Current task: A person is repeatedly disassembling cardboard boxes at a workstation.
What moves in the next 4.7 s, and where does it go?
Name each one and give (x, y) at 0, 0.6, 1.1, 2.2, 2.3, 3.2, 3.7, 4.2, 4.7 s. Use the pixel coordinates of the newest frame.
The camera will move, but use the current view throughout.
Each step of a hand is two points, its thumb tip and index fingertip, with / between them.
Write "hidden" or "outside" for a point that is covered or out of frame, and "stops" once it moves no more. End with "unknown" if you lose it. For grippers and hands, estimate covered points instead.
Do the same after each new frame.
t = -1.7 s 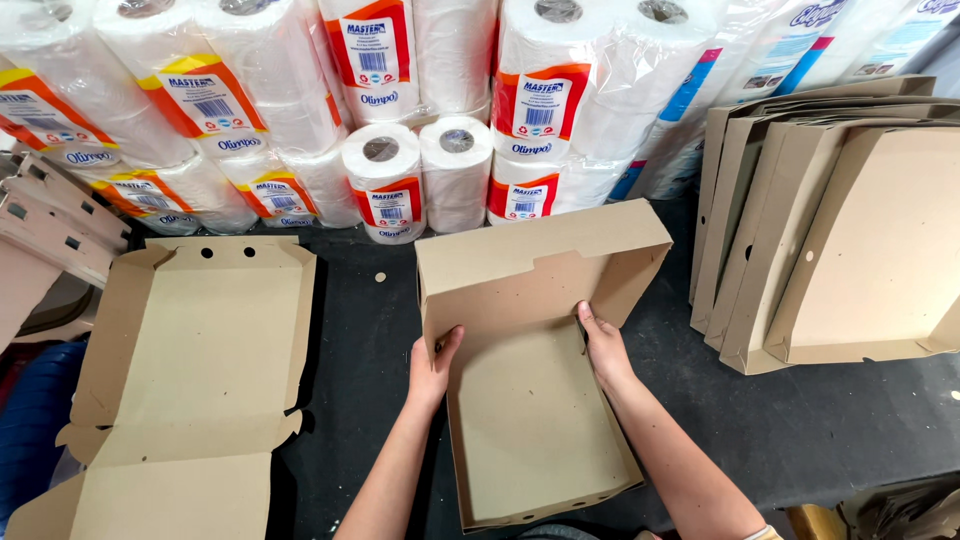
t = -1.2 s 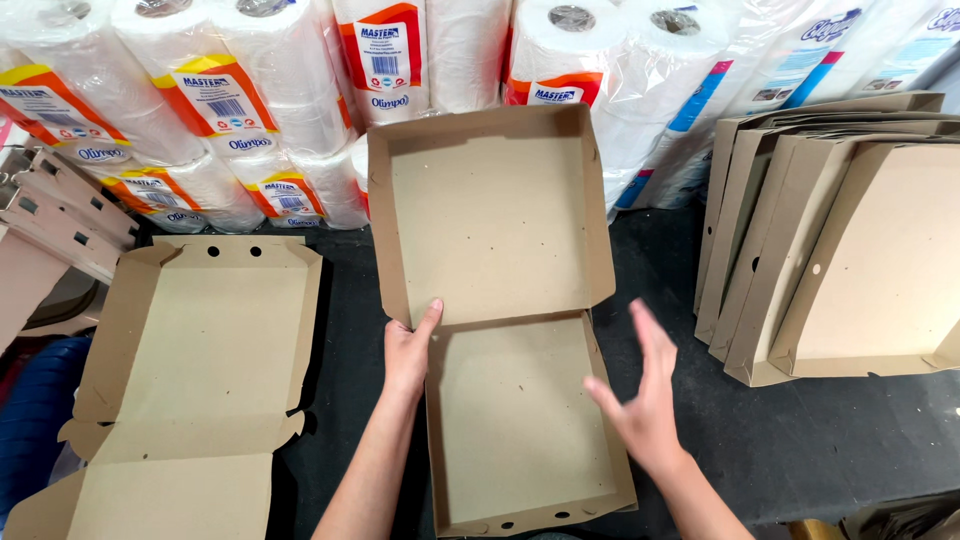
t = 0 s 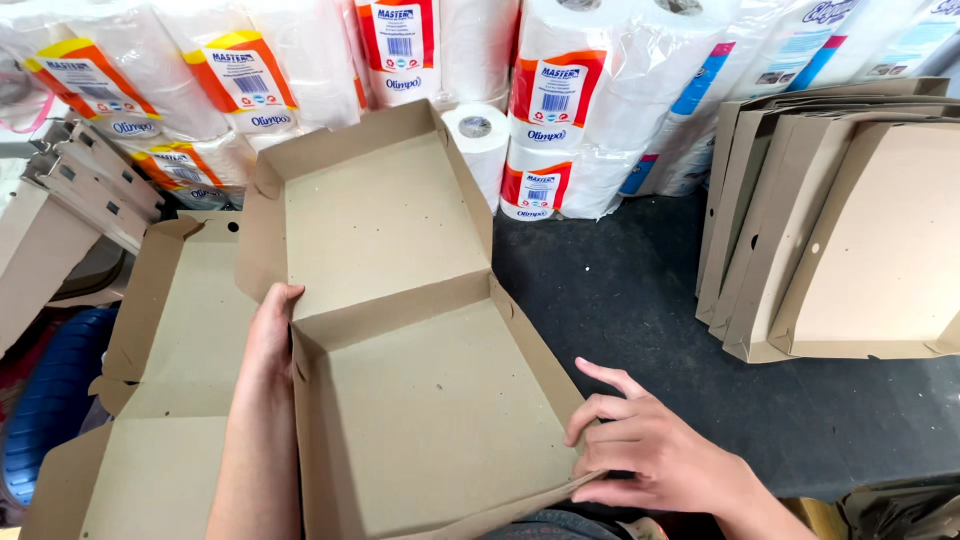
brown cardboard box with hinged lid: (402, 315) (627, 291) (592, 298) (532, 329) (533, 328) (533, 327) (540, 318) (538, 327) (536, 330)
left hand: (300, 288)/(307, 290) (390, 237)/(401, 218) (518, 290)/(505, 249) (488, 362)/(484, 373) (493, 367)/(488, 378) (520, 407)/(500, 371) (580, 390)/(560, 375) (579, 400)/(566, 390) (555, 388)/(599, 369)
right hand: (579, 514)/(580, 485) (805, 281)/(785, 267) (693, 235)/(693, 243) (550, 393)/(543, 354) (551, 397)/(543, 359) (555, 394)/(547, 361) (658, 343)/(645, 336) (665, 359)/(657, 360) (662, 353)/(665, 370)

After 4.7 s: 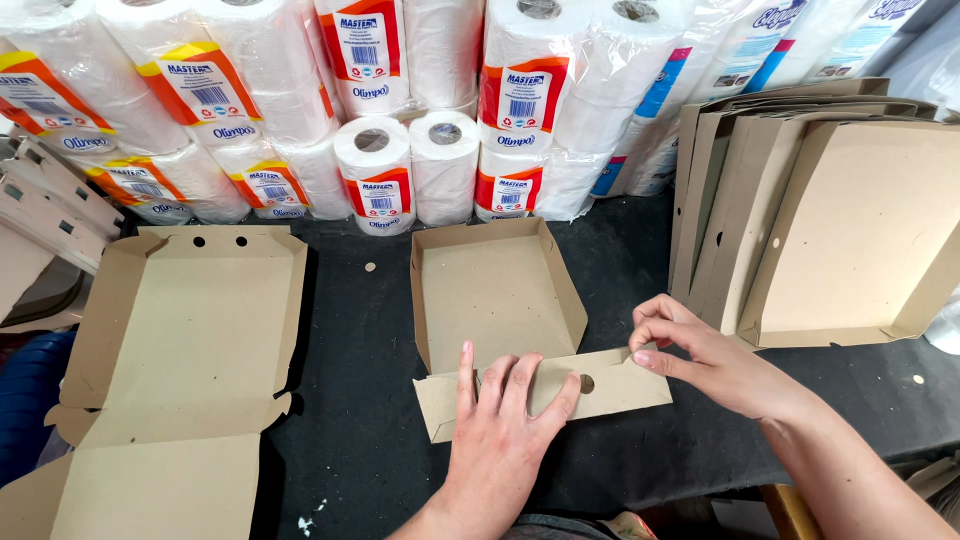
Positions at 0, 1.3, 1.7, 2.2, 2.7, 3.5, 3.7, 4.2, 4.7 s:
brown cardboard box with hinged lid: (510, 337) (515, 344) (516, 346) (517, 330) (511, 351) (413, 292) (423, 293) (417, 303) (412, 309)
left hand: (530, 396)/(572, 375) (580, 403)/(617, 385) (577, 411)/(616, 378) (570, 440)/(571, 376) (454, 430)/(443, 375) (452, 353)/(500, 324) (474, 362)/(483, 312) (427, 363)/(436, 354) (425, 385)/(439, 383)
right hand: (634, 355)/(638, 371) (633, 381)/(632, 392) (654, 361)/(656, 379) (690, 343)/(680, 360) (685, 311)/(667, 338) (519, 355)/(527, 324) (524, 336)/(536, 323) (519, 348)/(522, 333) (504, 359)/(504, 349)

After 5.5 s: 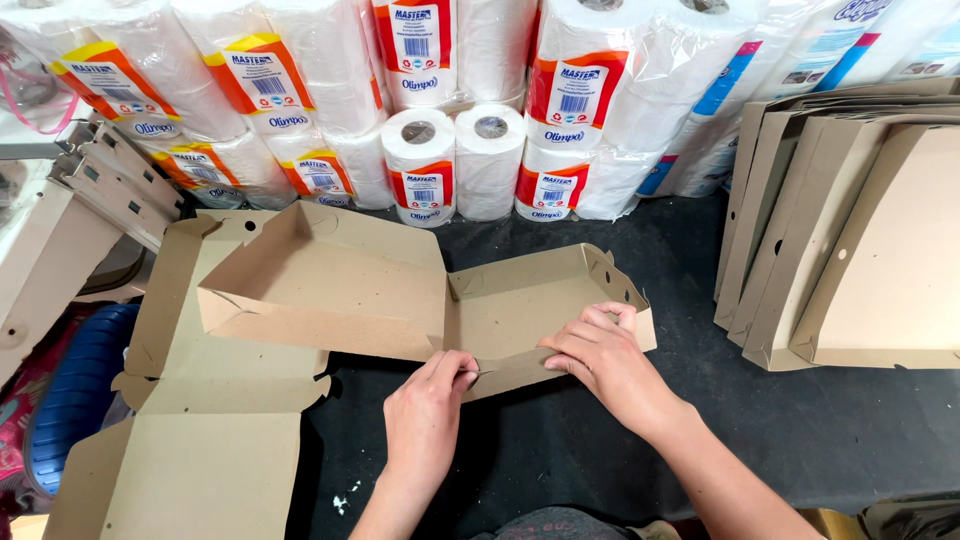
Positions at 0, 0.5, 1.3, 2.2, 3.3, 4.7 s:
brown cardboard box with hinged lid: (447, 307) (448, 304) (518, 318) (582, 296) (593, 302) (611, 280)
left hand: (462, 370)/(467, 377) (470, 378)/(483, 375) (373, 369)/(340, 304) (482, 395)/(476, 379) (430, 413)/(443, 414) (420, 316)/(417, 286)
right hand: (544, 362)/(540, 353) (544, 360)/(540, 351) (641, 309)/(635, 317) (534, 383)/(540, 354) (537, 379)/(541, 385) (762, 314)/(759, 328)

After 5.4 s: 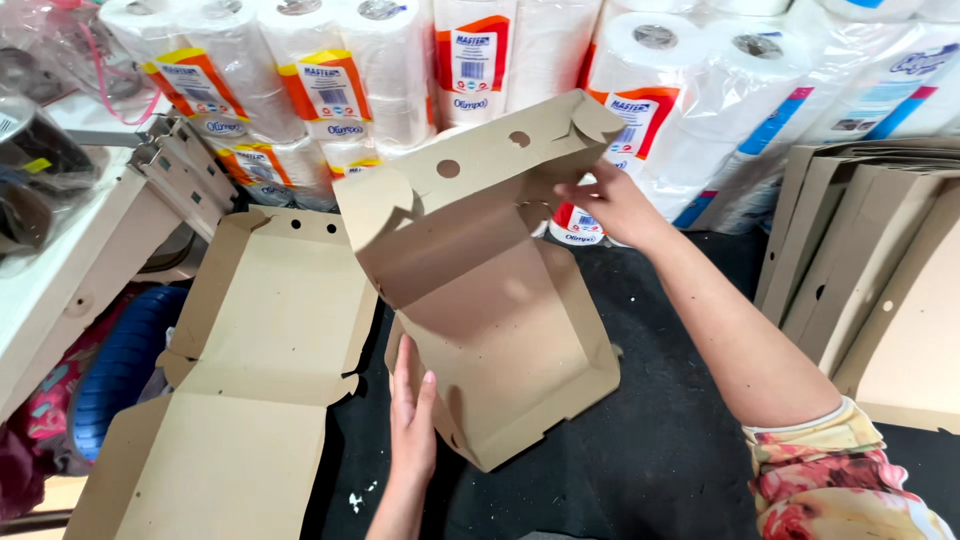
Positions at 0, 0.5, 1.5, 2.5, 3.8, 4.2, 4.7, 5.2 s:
brown cardboard box with hinged lid: (477, 278) (441, 308) (459, 309) (458, 306) (598, 310) (594, 311) (589, 312) (600, 315)
left hand: (433, 374)/(411, 338) (493, 405)/(452, 373) (554, 378)/(553, 380) (490, 390)/(501, 348) (537, 381)/(550, 373) (555, 386)/(555, 385) (562, 382)/(559, 389) (562, 377)/(552, 378)
right hand: (565, 185)/(561, 161) (555, 427)/(536, 367) (604, 391)/(600, 379) (627, 393)/(622, 372) (594, 402)/(584, 385) (584, 389)/(579, 377) (580, 391)/(575, 377) (608, 421)/(599, 401)

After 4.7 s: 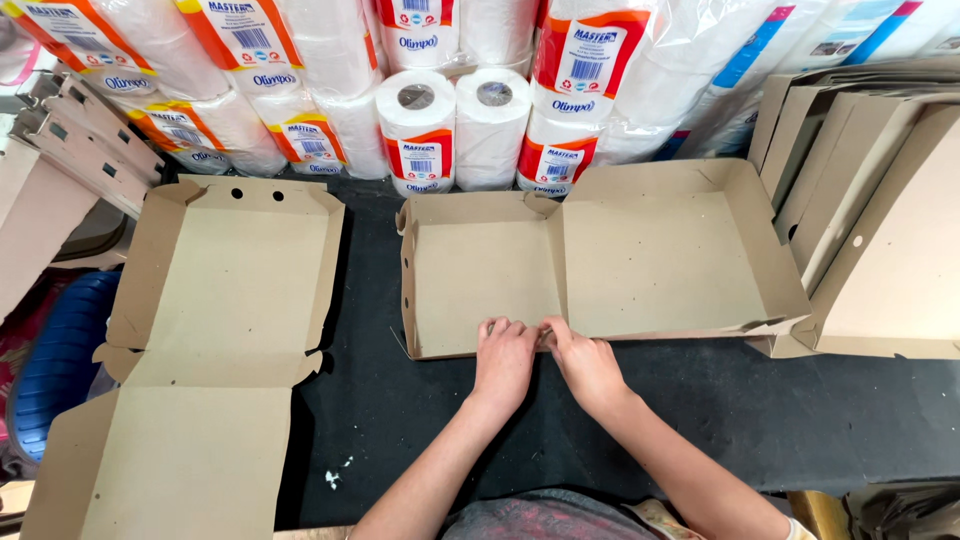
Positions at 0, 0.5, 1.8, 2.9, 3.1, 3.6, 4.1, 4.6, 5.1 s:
brown cardboard box with hinged lid: (561, 267) (572, 270) (484, 325) (485, 347) (445, 350) (363, 356) (285, 362) (211, 367) (213, 351)
left hand: (538, 340)/(535, 348) (536, 336)/(527, 337) (309, 416)/(319, 402) (282, 443)/(299, 429) (231, 489)/(248, 475) unknown
right hand: (555, 348)/(550, 334) (585, 376)/(575, 357) (491, 381)/(518, 320) (535, 256)/(536, 222) (563, 274)/(551, 256) (619, 345)/(606, 320) (617, 353)/(604, 329) (633, 359)/(619, 331) (646, 360)/(635, 334)

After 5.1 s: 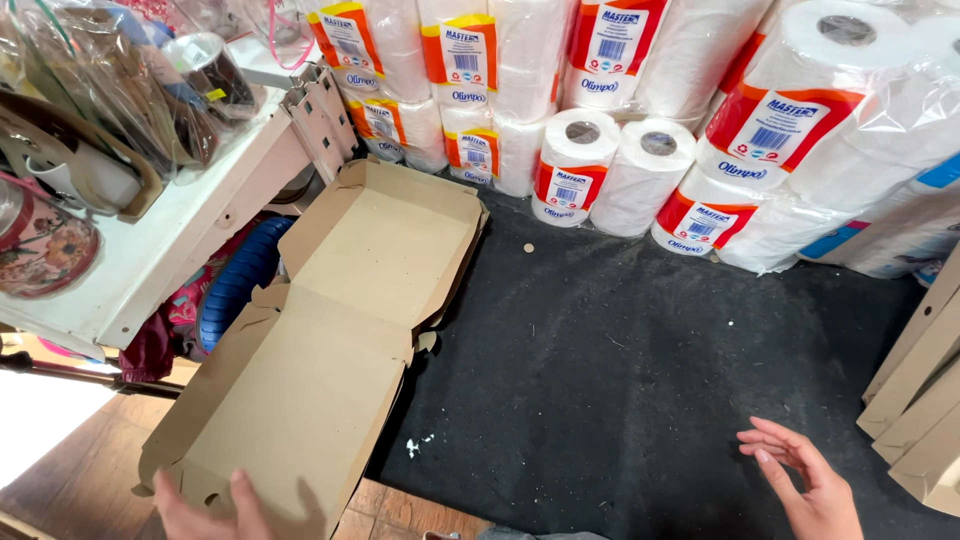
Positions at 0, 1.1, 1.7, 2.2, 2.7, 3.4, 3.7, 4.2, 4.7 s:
shallow square cardboard box tray: outside outside outside outside (746, 362) (661, 329) stops
left hand: (246, 468)/(182, 461) (480, 333)/(469, 299) (514, 410)/(525, 389) (542, 409)/(552, 379) (492, 397)/(483, 318) (547, 399)/(543, 380) (540, 390)/(537, 392) (535, 394)/(534, 392) (560, 398)/(554, 400)
right hand: (755, 451)/(748, 420) outside outside (926, 526)/outside (687, 498)/(689, 517) (660, 437)/(668, 440) (670, 446)/(680, 441) (721, 456)/(728, 448) (715, 454)/(715, 454)

